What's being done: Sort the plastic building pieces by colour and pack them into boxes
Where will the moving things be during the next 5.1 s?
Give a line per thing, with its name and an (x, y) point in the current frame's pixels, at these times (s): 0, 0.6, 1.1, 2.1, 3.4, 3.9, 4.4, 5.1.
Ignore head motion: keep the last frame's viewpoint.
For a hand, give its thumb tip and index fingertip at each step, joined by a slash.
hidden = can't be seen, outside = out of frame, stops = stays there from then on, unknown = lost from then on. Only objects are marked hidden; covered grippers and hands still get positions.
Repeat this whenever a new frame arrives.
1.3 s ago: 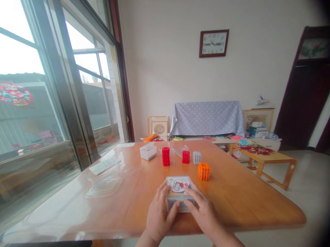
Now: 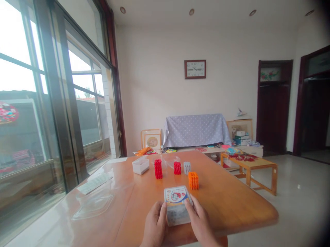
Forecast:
closed plastic box with cartoon label: (177, 204) (213, 192) (213, 176) (199, 163) stops
left hand: (166, 204)/(169, 212) (205, 194)/(209, 192) (203, 182)/(203, 189) (179, 180)/(179, 183) (179, 186)/(179, 185) (178, 184)/(178, 184) (154, 173)/(155, 172) unknown
right hand: (187, 200)/(185, 195) (223, 191)/(223, 189) (221, 175)/(221, 175) (205, 161)/(207, 162) unknown

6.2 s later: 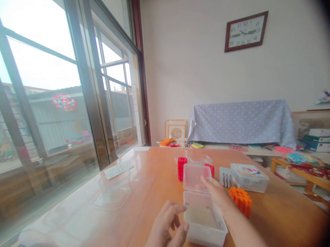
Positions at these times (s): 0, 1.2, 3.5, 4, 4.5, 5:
clear plastic box with hinged lid: (203, 216) (204, 199) (198, 212) stops
tall stack of red building pieces: (181, 169) (182, 169) hidden hidden (170, 201) (170, 201)
left hand: (183, 220)/(184, 210) (183, 183)/(179, 164) unknown
right hand: (202, 176)/(199, 178) (211, 173)/(210, 174) unknown

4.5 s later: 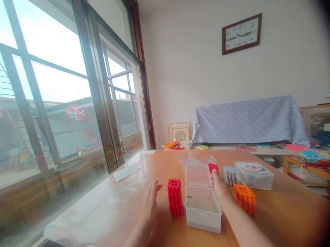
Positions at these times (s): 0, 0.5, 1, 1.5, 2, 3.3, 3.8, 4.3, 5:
red lattice building piece: hidden hidden (172, 184) (173, 182) (192, 195) (193, 201) stops
left hand: (154, 184)/(158, 181) (152, 188)/(164, 184) (157, 187)/(169, 183) (158, 186)/(173, 181) (159, 186)/(173, 183) (160, 186)/(173, 183) (160, 185)/(170, 182) (172, 182)/(170, 170) (174, 191)/(180, 176)
right hand: (215, 171)/(208, 174) (206, 175)/(205, 172) (176, 190)/(173, 174) (174, 189)/(170, 175) (196, 205)/(190, 195) (223, 177)/(220, 180) (215, 189)/(211, 189) (214, 192)/(210, 189) (213, 192)/(210, 192)

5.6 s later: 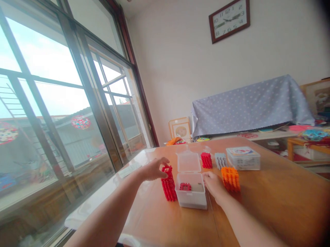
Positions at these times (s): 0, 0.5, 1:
red lattice building piece: (167, 169) (194, 180) hidden
left hand: (165, 177)/(170, 164) (193, 189)/(197, 179) unknown

